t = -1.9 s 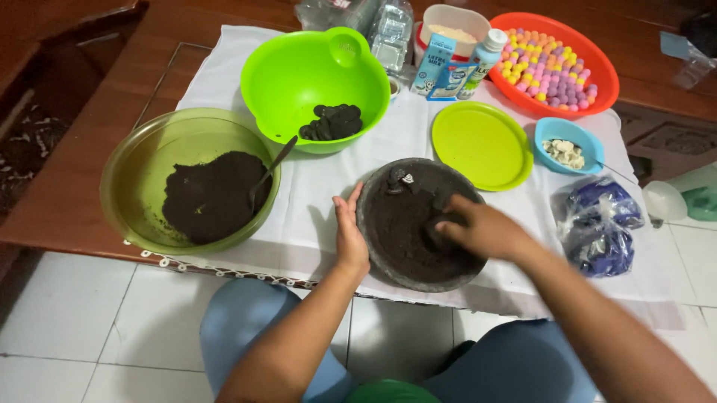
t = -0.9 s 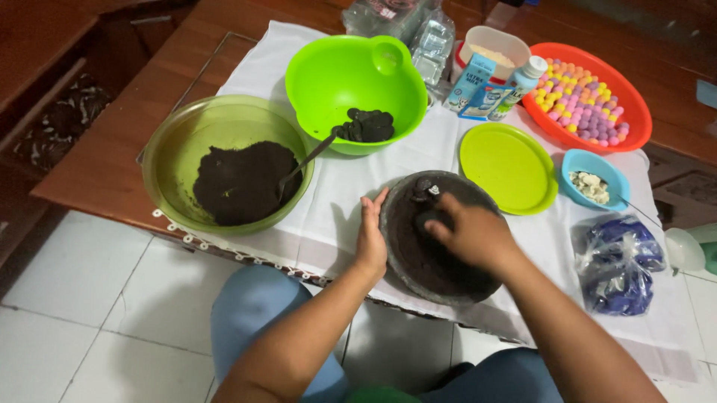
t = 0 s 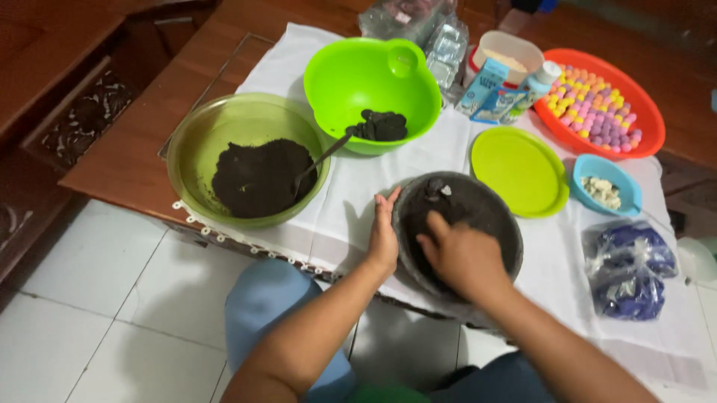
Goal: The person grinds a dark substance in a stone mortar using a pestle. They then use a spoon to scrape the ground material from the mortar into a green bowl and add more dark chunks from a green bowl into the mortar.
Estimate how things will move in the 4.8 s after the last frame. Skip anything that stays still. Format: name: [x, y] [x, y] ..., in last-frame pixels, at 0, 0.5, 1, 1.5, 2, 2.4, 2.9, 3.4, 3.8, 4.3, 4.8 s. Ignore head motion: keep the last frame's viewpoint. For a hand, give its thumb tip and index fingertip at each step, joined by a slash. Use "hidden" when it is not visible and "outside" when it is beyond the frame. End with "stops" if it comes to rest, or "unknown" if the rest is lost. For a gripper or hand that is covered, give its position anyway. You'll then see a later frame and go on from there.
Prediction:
dark stone pestle: [430, 236] [426, 251] [445, 261] [447, 230] [433, 255] [472, 226] [457, 233] [461, 202] [454, 234] [431, 225] [485, 211]
right hand: [424, 243]/[433, 222] [422, 259]/[428, 238] [443, 273]/[451, 254] [447, 228]/[451, 215] [434, 267]/[431, 244] [469, 227]/[476, 217] [458, 231]/[460, 217] [450, 203]/[455, 193] [451, 247]/[461, 229] [437, 233]/[440, 220] [482, 201]/[487, 203]

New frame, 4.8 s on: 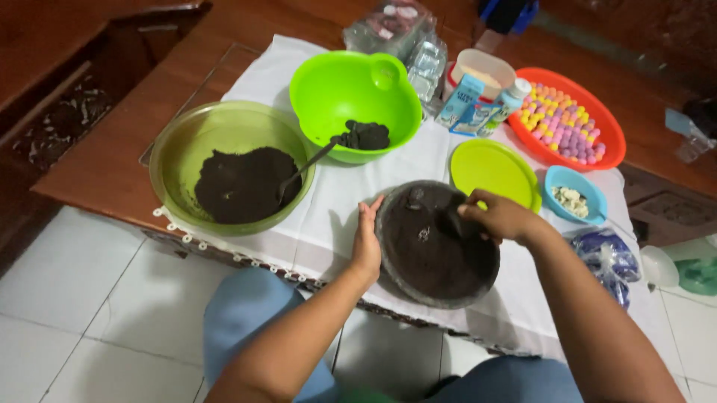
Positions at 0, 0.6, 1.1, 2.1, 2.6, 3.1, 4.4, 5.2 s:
dark stone pestle: [463, 219] [427, 220] [427, 234] [421, 244] [414, 223] [434, 245] [437, 232] [424, 236]
right hand: [460, 210]/[465, 211] [419, 228]/[430, 214] [423, 246]/[433, 228] [421, 256]/[429, 235] [409, 234]/[416, 218] [434, 251]/[439, 233] [433, 230]/[434, 218] [420, 248]/[431, 230]

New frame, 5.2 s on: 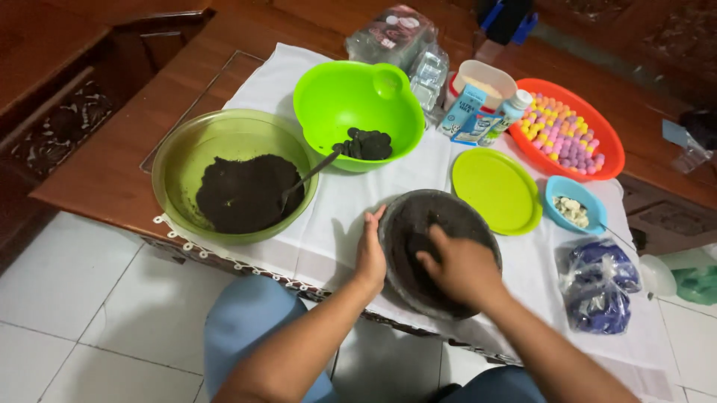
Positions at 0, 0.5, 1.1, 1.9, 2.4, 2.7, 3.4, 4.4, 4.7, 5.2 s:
dark stone pestle: [426, 246] [468, 224] [432, 235] [418, 245] [441, 216] [421, 219] [421, 217] [428, 238] [434, 239] [437, 218]
right hand: [422, 259]/[432, 241] [468, 212]/[470, 212] [430, 244]/[439, 229] [415, 257]/[426, 240] [423, 219]/[434, 209] [415, 229]/[425, 216] [408, 215]/[418, 208] [425, 247]/[436, 234] [427, 239]/[436, 232] [423, 220]/[430, 215]

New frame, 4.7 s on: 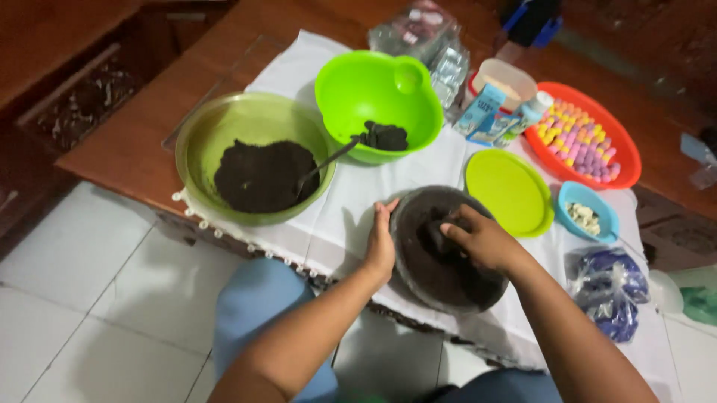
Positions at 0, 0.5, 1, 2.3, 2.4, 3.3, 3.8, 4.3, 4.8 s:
dark stone pestle: [444, 234] [449, 213] [435, 218] [450, 220] [429, 215] [453, 274] [435, 258] [461, 246] [436, 243]
left hand: [378, 205]/[400, 197] [380, 204]/[402, 197] [378, 203]/[403, 195] [377, 200]/[401, 192] [375, 203]/[397, 194] [371, 204]/[397, 197] [362, 204]/[391, 197] [361, 205]/[392, 197] [359, 207]/[385, 201]
right hand: [438, 232]/[447, 227] [434, 214]/[441, 209] [430, 218]/[439, 207] [435, 213]/[445, 209] [423, 215]/[432, 208] [452, 282]/[454, 263] [433, 267]/[442, 253] [462, 236]/[462, 234] [435, 253]/[440, 237]

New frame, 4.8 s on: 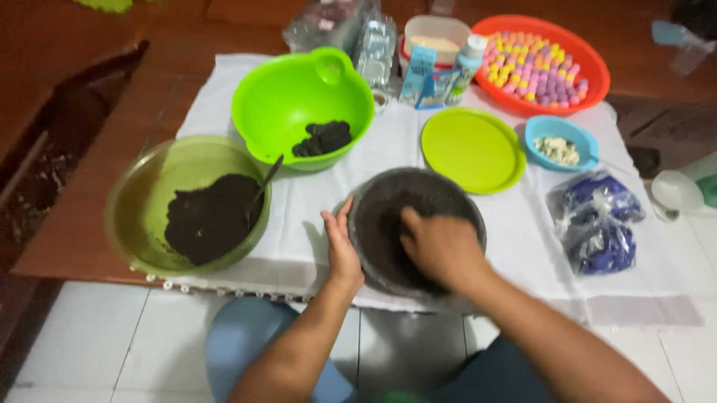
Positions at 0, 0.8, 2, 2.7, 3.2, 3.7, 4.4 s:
dark stone pestle: [406, 229] [404, 221] [429, 225] [423, 227] [424, 234] [424, 219] [389, 204]
right hand: [406, 241]/[409, 222] [404, 231]/[410, 212] [432, 227]/[436, 212] [421, 233]/[432, 220] [421, 242]/[431, 227] [419, 213]/[429, 202] [383, 205]/[389, 190]

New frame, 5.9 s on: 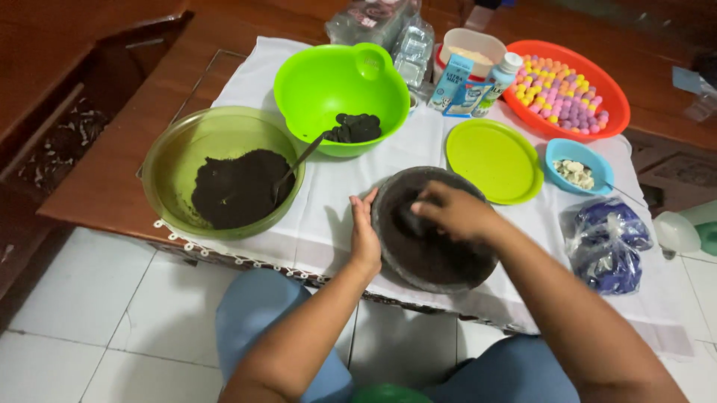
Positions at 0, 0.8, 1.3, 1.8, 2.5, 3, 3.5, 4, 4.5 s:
dark stone pestle: [417, 216] [405, 236] [436, 234] [418, 231] [441, 234] [449, 256] [474, 237] [440, 233] [457, 233]
right hand: [413, 209]/[421, 205] [410, 246]/[413, 227] [435, 243]/[438, 227] [413, 236]/[418, 221] [446, 243]/[451, 226] [449, 276]/[441, 249] [470, 239]/[476, 227] [444, 241]/[448, 224] [456, 225]/[458, 222]

